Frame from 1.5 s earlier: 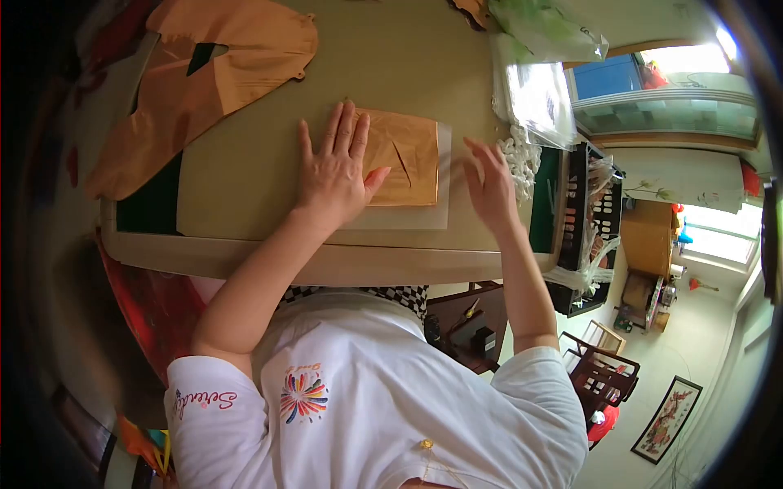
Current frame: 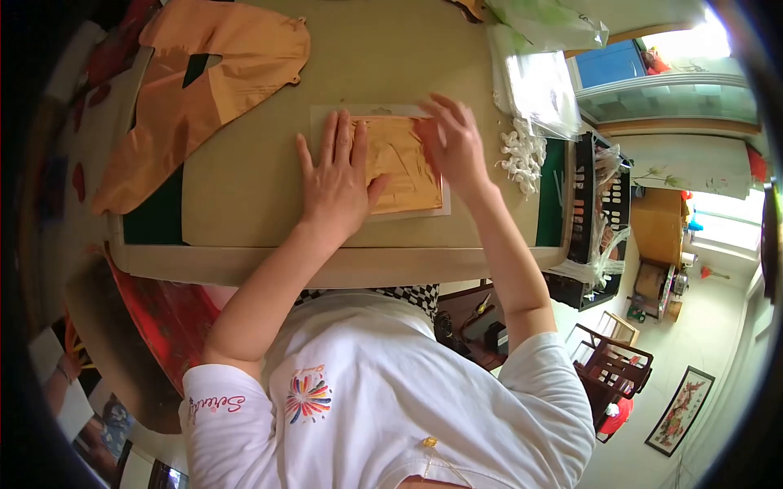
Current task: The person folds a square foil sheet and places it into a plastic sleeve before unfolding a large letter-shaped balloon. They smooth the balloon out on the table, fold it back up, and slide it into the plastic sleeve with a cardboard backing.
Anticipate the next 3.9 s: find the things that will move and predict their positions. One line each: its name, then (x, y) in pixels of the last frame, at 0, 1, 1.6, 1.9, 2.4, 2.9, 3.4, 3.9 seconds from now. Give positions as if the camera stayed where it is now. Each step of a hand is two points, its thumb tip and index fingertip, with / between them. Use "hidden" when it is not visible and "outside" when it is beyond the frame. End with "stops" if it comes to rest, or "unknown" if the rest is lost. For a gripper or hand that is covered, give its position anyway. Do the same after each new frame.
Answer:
left hand: (382, 174)/(360, 123) (395, 162)/(383, 118) stops
right hand: (424, 125)/(424, 106) (403, 148)/(405, 116) (406, 156)/(404, 120) (408, 154)/(404, 120) (410, 153)/(404, 119) (406, 155)/(402, 120) (403, 156)/(406, 117) (403, 154)/(409, 114)

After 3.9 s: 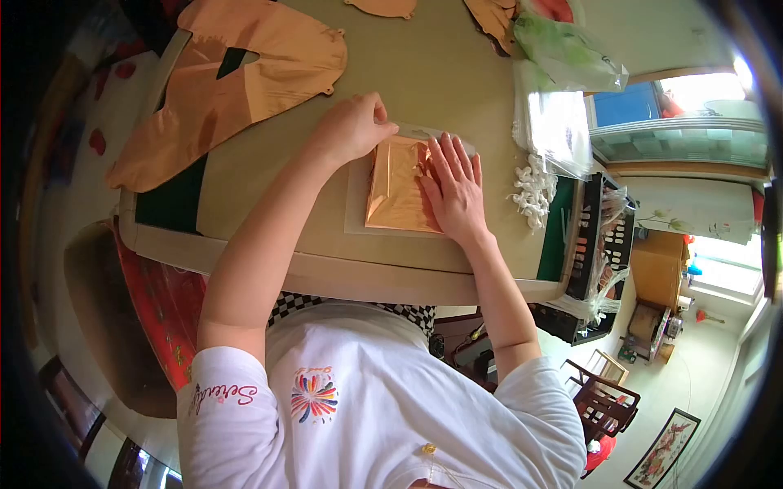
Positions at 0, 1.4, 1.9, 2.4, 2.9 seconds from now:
left hand: (391, 127)/(375, 122) (383, 145)/(376, 125) (400, 162)/(402, 135) (398, 179)/(399, 137) (288, 97)/(252, 54)
right hand: (422, 178)/(433, 140) (424, 181)/(426, 146) (422, 181)/(423, 145) (407, 167)/(407, 134) (400, 169)/(398, 137)

